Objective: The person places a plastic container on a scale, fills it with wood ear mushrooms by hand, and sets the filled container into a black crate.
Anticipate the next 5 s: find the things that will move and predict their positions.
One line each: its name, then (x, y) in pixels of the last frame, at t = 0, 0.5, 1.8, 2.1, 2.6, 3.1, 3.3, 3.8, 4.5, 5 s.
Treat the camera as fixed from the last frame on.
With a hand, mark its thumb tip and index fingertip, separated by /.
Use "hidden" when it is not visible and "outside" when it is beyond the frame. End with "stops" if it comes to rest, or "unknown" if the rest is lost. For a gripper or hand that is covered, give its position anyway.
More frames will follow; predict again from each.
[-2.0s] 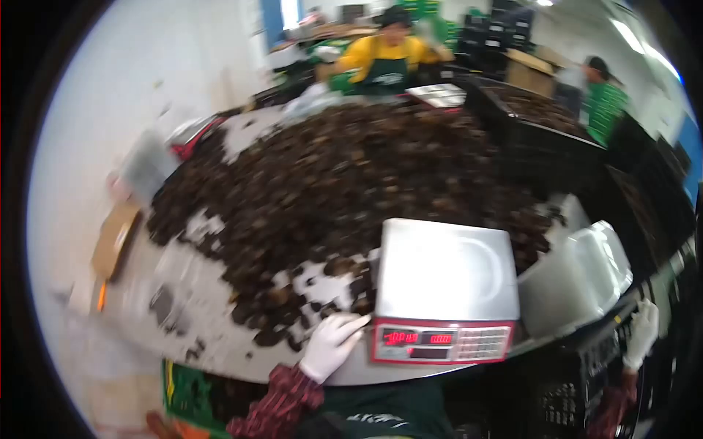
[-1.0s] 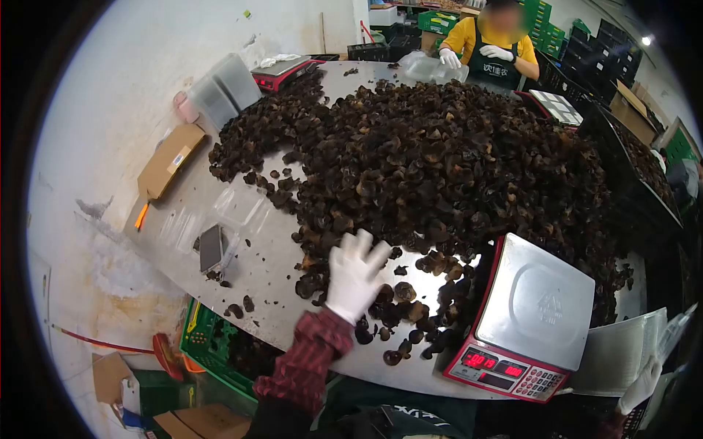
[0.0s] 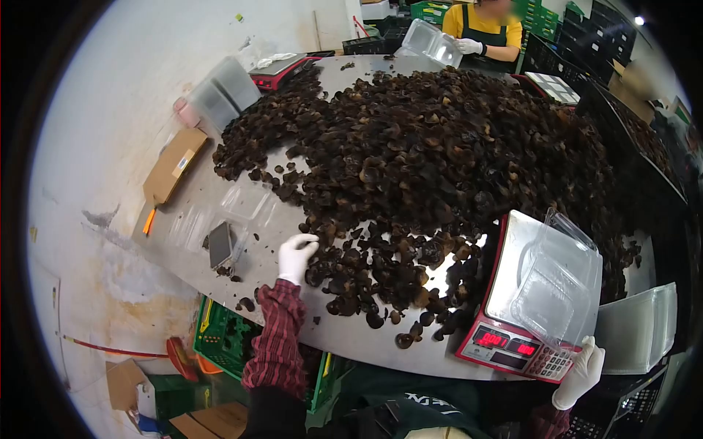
clear plastic clamshell container: (555, 283) (559, 284) (543, 275) (545, 270) (547, 268) (544, 271) (550, 267) stops
left hand: (314, 246)/(314, 236) (422, 310)/(434, 282) (406, 290)/(408, 254) (381, 305)/(377, 285) (526, 297)/(536, 272) (497, 265)/(505, 244) (420, 268)/(434, 257) (538, 300)/(562, 295) (398, 275)/(405, 263) (540, 312)/(562, 290)
right hand: (590, 341)/(582, 346) (595, 334)/(595, 332) (581, 319)/(573, 319) (576, 318)/(570, 319) (562, 313)/(559, 309) (580, 312)/(574, 314) (578, 321)/(572, 321) (578, 321)/(575, 317) (579, 323)/(579, 314) (571, 326)/(573, 319)

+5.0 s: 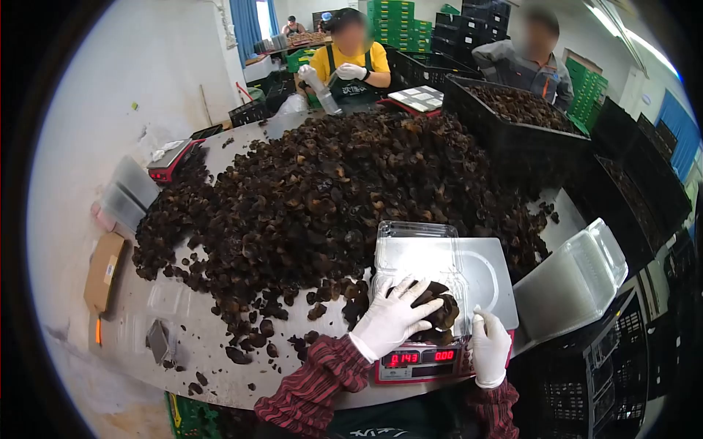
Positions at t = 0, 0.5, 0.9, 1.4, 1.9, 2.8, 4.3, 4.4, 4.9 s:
clear plastic clamshell container: (418, 274) (418, 274) (418, 274) (418, 274) (418, 274) (422, 286) (635, 375) (613, 379) hidden
left hand: (424, 322)/(437, 296) (304, 349)/(308, 337) (309, 324)/(311, 314) (443, 317)/(453, 296) (314, 321)/(314, 315) (375, 258)/(376, 236) (350, 343)/(350, 329) (345, 337)/(346, 325) (343, 289)/(339, 264)
right hand: (476, 320)/(477, 312) (494, 317)/(491, 312) (490, 323)/(488, 320) (487, 327)/(485, 324) (482, 329)/(481, 324) (482, 323)/(464, 347) (620, 391)/(620, 389) (600, 390)/(599, 391) (585, 282)/(592, 283)

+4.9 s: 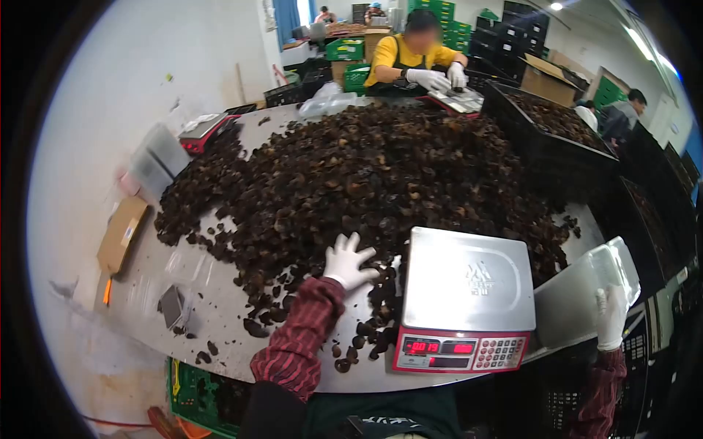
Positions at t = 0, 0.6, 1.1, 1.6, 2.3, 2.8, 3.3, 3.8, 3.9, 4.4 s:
clear plastic clamshell container: (610, 272) (607, 271) (607, 272) (608, 275) (609, 275) (618, 266) (453, 279) stops
left hand: (372, 273)/(371, 248) (324, 238)/(322, 215) (339, 306)/(341, 292) (354, 308)/(352, 296) (357, 320)/(355, 296) (328, 258)/(327, 241) (236, 334)/(237, 320) (338, 254)/(343, 234) (357, 242)/(361, 228) (307, 285)/(308, 280)
right hand: (601, 293)/(607, 296) (592, 289)/(598, 297) (592, 288)/(598, 296) (591, 287)/(597, 295) (596, 290)/(601, 296) (604, 297)/(607, 301) (455, 349)/(463, 328) (517, 321)/(516, 321) stops

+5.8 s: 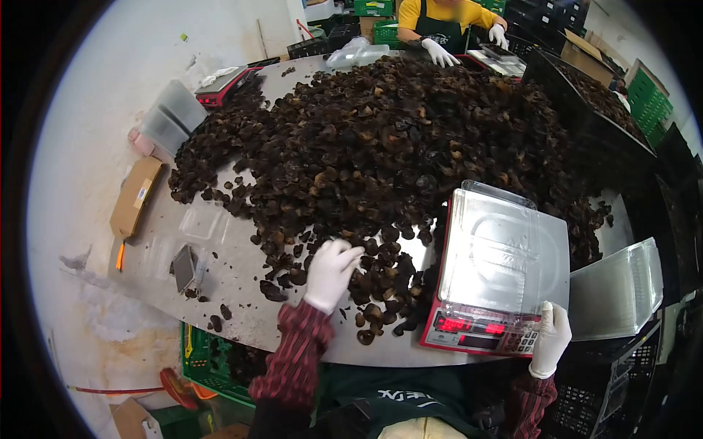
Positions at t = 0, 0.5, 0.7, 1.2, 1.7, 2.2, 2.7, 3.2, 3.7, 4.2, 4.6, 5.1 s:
clear plastic clamshell container: (489, 255) (491, 254) (490, 254) (490, 254) (478, 244) (477, 252) stops
handful of wood ear mushrooms: hidden hidden (378, 284) (388, 261) (484, 279) (479, 285) stops
left hand: (358, 266)/(359, 256) (223, 310)/(216, 299) (283, 311)/(273, 278) (383, 276)/(386, 265) (481, 310)/(500, 288) (379, 197)/(371, 195) (339, 226)/(337, 225) (245, 327)/(241, 315) (394, 267)/(401, 238) (388, 272)/(392, 263) (260, 308)/(251, 284) (391, 261)/(396, 235)
right hand: (547, 305)/(545, 306) (554, 302)/(551, 304) (548, 301)/(545, 302) (529, 296)/(527, 298) (519, 294)/(514, 301) (518, 299)/(515, 299) (522, 299)/(517, 299) (536, 294)/(532, 295) (543, 305)/(539, 304) (548, 310)/(543, 308) (540, 301)/(535, 303) (531, 300)/(537, 289)

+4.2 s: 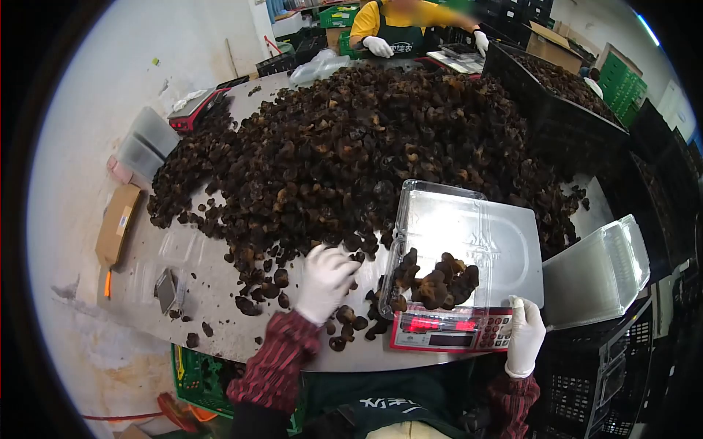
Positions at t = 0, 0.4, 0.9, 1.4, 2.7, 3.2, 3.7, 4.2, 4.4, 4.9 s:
handful of wood ear mushrooms: hidden hidden hidden hidden (336, 315) (324, 288) (341, 256) (440, 274) (426, 276) hidden
left hand: (348, 278)/(351, 269) (236, 322)/(225, 300) (355, 267)/(357, 242) (328, 248)/(327, 234) (290, 345)/(283, 320) (330, 299)/(328, 280) (352, 255)/(353, 245) (446, 285)/(461, 257) (391, 267)/(386, 235) (456, 303)/(462, 265)
right hand: (517, 301)/(513, 300) (507, 294)/(503, 296) (494, 294)/(499, 282) (441, 270)/(446, 267) (489, 297)/(487, 293) (497, 285)/(495, 282) (503, 289)/(502, 282) (508, 294)/(509, 288) (505, 292)/(507, 285) (476, 263)/(474, 237)

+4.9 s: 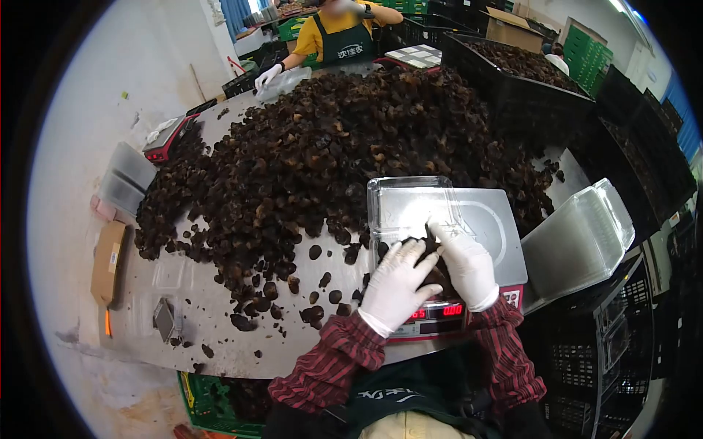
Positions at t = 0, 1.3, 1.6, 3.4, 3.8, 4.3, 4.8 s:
brown wood ear mushroom piece: hidden hidden hidden hidden (286, 281) (213, 350) (205, 347)
left hand: (436, 288)/(435, 251) (355, 282)/(358, 270) (391, 229)/(391, 210) (347, 310)/(351, 303) (306, 298)/(308, 285) (233, 351)/(232, 344) (282, 226)/(269, 213)
right hand: (448, 247)/(442, 222) (499, 273)/(492, 271) (486, 282)/(482, 289) (629, 351)/(622, 354) (607, 233)/(613, 224) (591, 229)/(594, 242) (592, 233)/(596, 246)

